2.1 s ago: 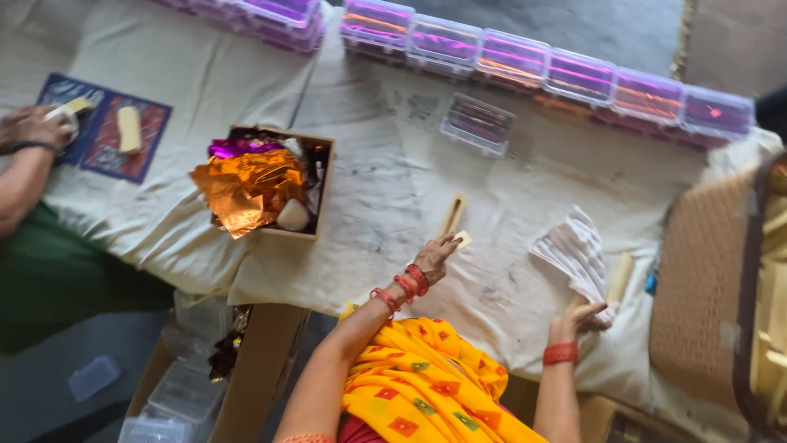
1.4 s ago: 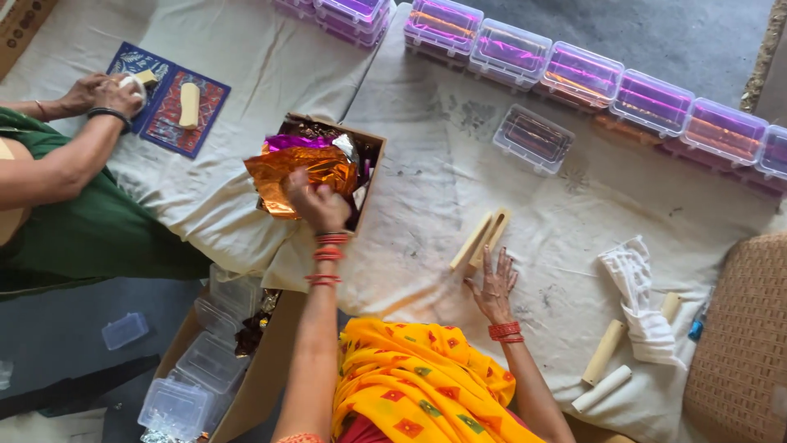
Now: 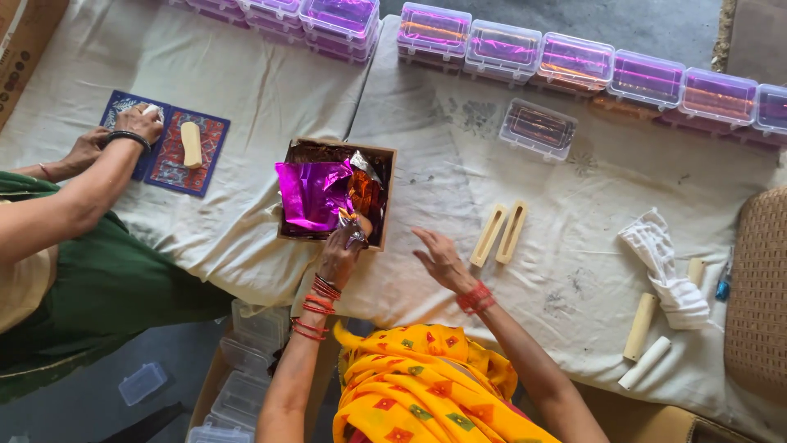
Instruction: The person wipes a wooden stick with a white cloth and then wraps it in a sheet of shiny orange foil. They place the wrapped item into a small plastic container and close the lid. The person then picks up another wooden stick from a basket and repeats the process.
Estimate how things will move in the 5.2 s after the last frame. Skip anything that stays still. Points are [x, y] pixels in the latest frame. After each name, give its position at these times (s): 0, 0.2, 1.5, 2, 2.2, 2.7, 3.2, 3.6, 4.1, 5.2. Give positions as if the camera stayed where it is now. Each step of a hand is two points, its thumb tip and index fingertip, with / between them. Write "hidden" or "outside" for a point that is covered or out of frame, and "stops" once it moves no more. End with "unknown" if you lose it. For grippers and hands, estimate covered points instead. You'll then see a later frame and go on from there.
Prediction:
slotted wooden stick: [488, 235] [488, 235] [488, 235] [488, 235] [488, 235] [488, 235] [488, 235] [547, 243] [611, 271] [611, 271]
slotted wooden stick: [512, 231] [512, 231] [512, 231] [512, 231] [512, 231] [512, 231] [512, 231] [567, 241] [638, 269] [638, 269]
orange and silver foil sheet: [357, 215] [358, 217] [399, 222] [474, 250] [488, 241] [462, 245] [466, 247] [492, 251] [543, 279] [505, 245]
purple foil sheet: [312, 193] [316, 189] [333, 187] [338, 192] stops
left hand: [361, 246]/[362, 236] [360, 243]/[358, 232] [344, 229]/[338, 209] [355, 220]/[350, 205] [401, 225]/[395, 204] [479, 235]/[427, 186] [439, 236]/[451, 226] [493, 239]/[502, 238] [564, 252]/[567, 251] [498, 284]/[499, 271]
right hand: [413, 254]/[412, 228] [357, 241]/[366, 211] [438, 224]/[431, 223] [533, 241]/[534, 237] [540, 237]/[538, 232] [510, 273]/[511, 260] [490, 247]/[486, 225] [533, 263]/[535, 250] [539, 285]/[542, 262] [549, 254]/[562, 233]

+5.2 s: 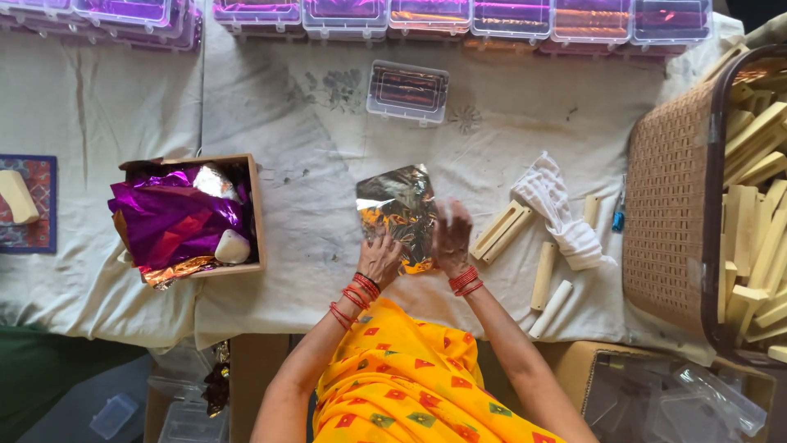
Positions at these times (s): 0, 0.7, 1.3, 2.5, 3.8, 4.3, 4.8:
slotted wooden stick: [494, 229] [494, 229] [496, 222] [415, 170] [413, 194] stops
slotted wooden stick: [507, 235] [507, 235] [507, 235] [507, 235] [507, 235] [507, 235] [481, 231]
orange and silver foil sheet: [397, 218] [404, 231] [401, 219] [399, 218] [405, 225] [405, 234] [405, 234]
left hand: [397, 260]/[396, 246] [401, 217]/[410, 196] [407, 207]/[428, 189] [415, 211]/[406, 185] [408, 278]/[424, 265] [413, 288]/[429, 277] [417, 297]/[433, 272]
right hand: [436, 222]/[442, 200] [416, 243]/[425, 222] [476, 231]/[511, 210] [425, 186]/[418, 178] [433, 206]/[427, 185] [450, 208]/[462, 189] [472, 243]/[487, 235]

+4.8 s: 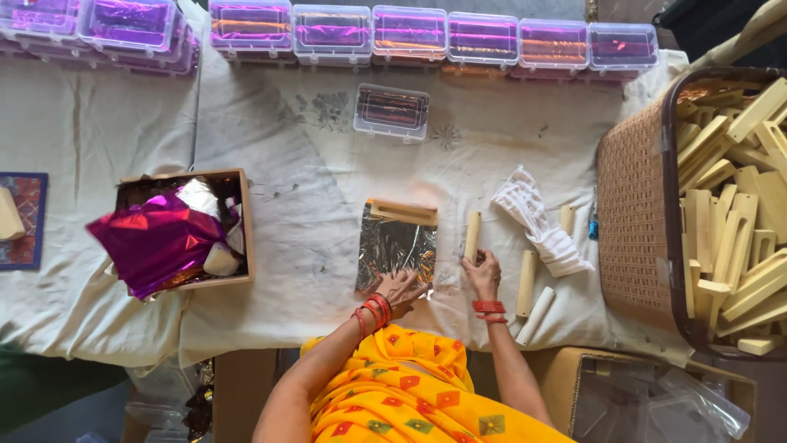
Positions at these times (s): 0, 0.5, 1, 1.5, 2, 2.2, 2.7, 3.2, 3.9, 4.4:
slotted wooden stick: [472, 239] [402, 229] [398, 214] [396, 211] [396, 213] [395, 214] [401, 212] [421, 207] [413, 195] [411, 194]
left hand: [412, 309]/[427, 284] [407, 309]/[431, 286] [406, 306]/[431, 286] [406, 309]/[433, 289] [407, 307]/[434, 290] [407, 307]/[434, 289] [419, 298]/[429, 287] [399, 212]/[392, 184] [396, 210]/[392, 201] [393, 207]/[392, 205]
right hand: [463, 256]/[477, 248] [425, 237]/[424, 216] [423, 224]/[418, 203] [418, 224]/[415, 204] [421, 224]/[415, 205] [418, 223]/[414, 207] [418, 226]/[415, 207] [431, 255]/[420, 237] [421, 221]/[422, 190] [426, 218]/[421, 208]

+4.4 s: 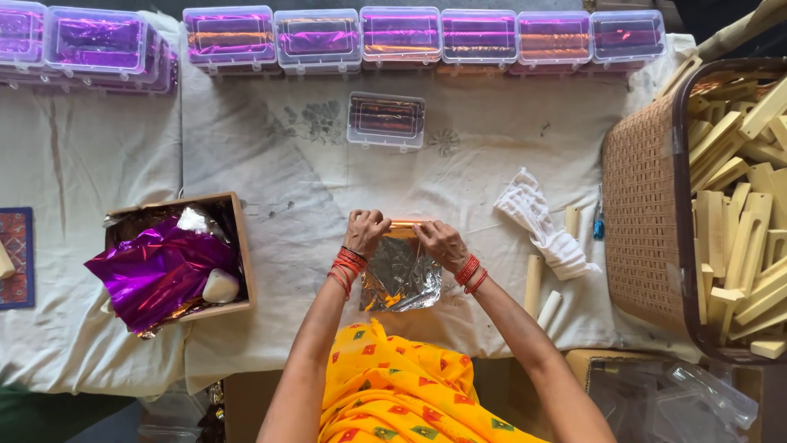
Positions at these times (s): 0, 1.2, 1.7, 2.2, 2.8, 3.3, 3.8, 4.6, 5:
left hand: [387, 226]/[386, 224] [389, 230]/[387, 230] [390, 228]/[387, 228] [393, 242]/[391, 225] [383, 234]/[385, 230] [390, 236]/[390, 234] [393, 238]/[391, 237] [392, 240]/[397, 232] [394, 251]/[397, 229]
right hand: [422, 234]/[415, 224] [431, 247]/[418, 236] [422, 233]/[419, 226] [418, 236]/[425, 234] [416, 243]/[419, 236] stops

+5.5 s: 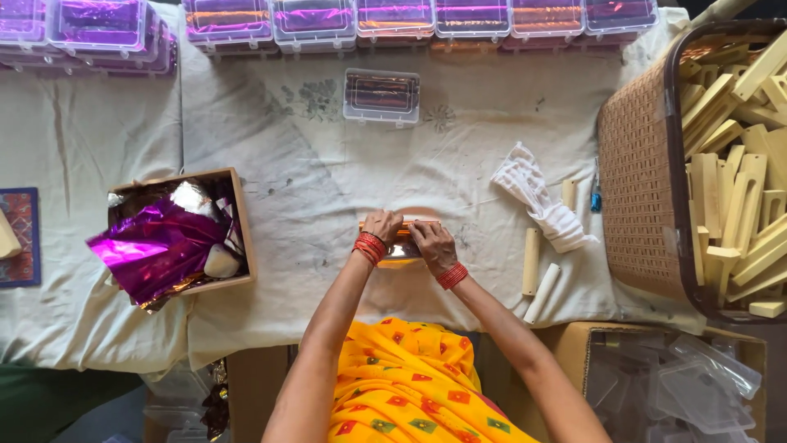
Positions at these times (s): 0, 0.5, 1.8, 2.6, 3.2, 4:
orange and silver foil sheet: [401, 241] [405, 236] [409, 261] [407, 274] [401, 279] [399, 280]
left hand: [395, 231]/[394, 223] [400, 248]/[400, 225] [396, 255]/[398, 250] [391, 271]/[394, 263] [390, 284]/[390, 264] [385, 288]/[383, 274]
right hand: [417, 234]/[411, 221] [413, 239]/[410, 227] [415, 258]/[420, 254] [418, 274]/[415, 260] [416, 286]/[417, 275] [418, 287]/[415, 270]

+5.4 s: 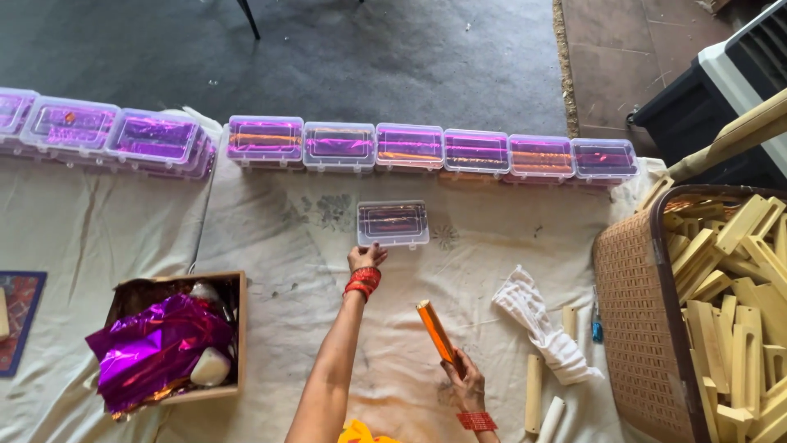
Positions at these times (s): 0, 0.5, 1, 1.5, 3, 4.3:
orange and silver foil sheet: [439, 336] [448, 341] [409, 363] [386, 339] [392, 337] [395, 341]
clear plastic lidded container: [392, 224] [395, 321] stops
left hand: [375, 240]/[372, 246] [365, 344]/[362, 343] [375, 303]/[359, 291] [387, 309]/[384, 302] [370, 340]/[385, 315] [374, 344]/[379, 330]
right hand: [445, 362]/[457, 346] [453, 375]/[462, 358] [430, 387]/[438, 365] [401, 354]/[400, 338] [401, 347]/[403, 326] [408, 344]/[408, 330]

